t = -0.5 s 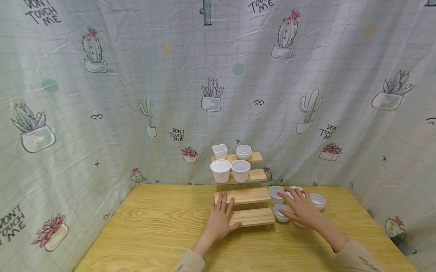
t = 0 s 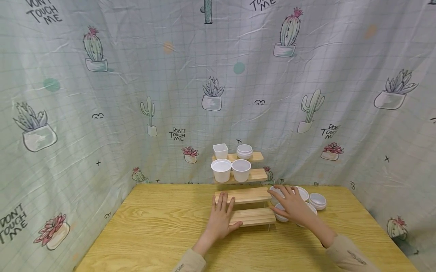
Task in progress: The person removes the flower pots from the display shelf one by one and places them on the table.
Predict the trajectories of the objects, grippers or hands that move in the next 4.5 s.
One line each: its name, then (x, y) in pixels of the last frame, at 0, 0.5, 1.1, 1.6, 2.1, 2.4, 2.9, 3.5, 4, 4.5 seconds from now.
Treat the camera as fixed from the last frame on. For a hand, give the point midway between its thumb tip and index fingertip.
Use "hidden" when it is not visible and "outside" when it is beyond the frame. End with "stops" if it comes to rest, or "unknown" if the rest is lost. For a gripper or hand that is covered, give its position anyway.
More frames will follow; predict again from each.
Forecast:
white round flower pot: (241, 170) (241, 170) (241, 170) (241, 170) (241, 170) (240, 170) (240, 170) (242, 171) (246, 172) (250, 174)
right hand: (268, 200) (259, 193) (248, 182) (239, 173) (233, 170) (232, 169) (232, 170) (234, 170) (237, 173) (240, 174)

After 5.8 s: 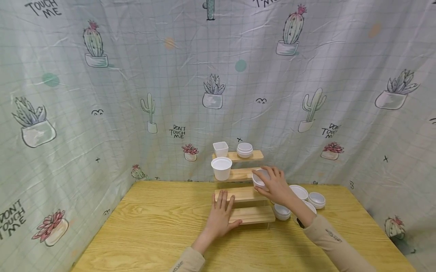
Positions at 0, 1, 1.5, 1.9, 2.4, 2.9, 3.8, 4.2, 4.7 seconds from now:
white round flower pot: (261, 180) (274, 194) (284, 200) (291, 201) (301, 204) (311, 205) (326, 208) (328, 209) (329, 211)
right hand: (252, 180) (265, 195) (274, 200) (282, 201) (292, 202) (302, 205) (317, 206) (320, 206) (320, 208)

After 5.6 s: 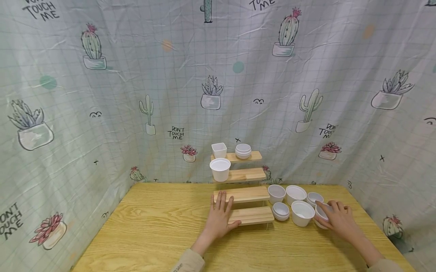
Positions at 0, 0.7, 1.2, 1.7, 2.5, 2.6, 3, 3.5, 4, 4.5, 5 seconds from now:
right hand: (315, 212) (315, 213) (314, 212) (316, 211) (304, 204) (302, 204) (293, 203) (280, 201) (269, 195) (255, 185) (241, 180)

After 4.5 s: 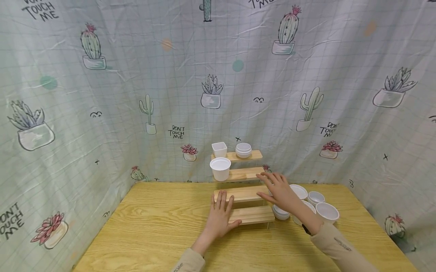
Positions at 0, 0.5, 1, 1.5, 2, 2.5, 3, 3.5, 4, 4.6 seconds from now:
right hand: (255, 185) (241, 179) (230, 174) (222, 169) (214, 168) (211, 168) (212, 170) (211, 171) (213, 171) (216, 170)

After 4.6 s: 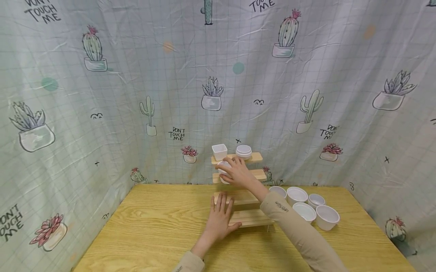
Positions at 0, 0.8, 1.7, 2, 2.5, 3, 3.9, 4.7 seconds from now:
white wide-rimmed flower pot: (226, 172) (230, 174) (243, 181) (249, 182) (259, 188) (269, 199) (283, 210) (293, 226)
right hand: (216, 172) (220, 175) (233, 183) (238, 186) (248, 192) (257, 202) (271, 214) (282, 227)

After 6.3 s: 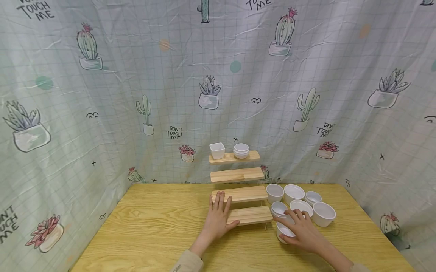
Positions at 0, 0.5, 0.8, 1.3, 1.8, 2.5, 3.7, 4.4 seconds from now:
right hand: (276, 228) (275, 229) (275, 228) (273, 218) (266, 205) (255, 177) (236, 156) (232, 149)

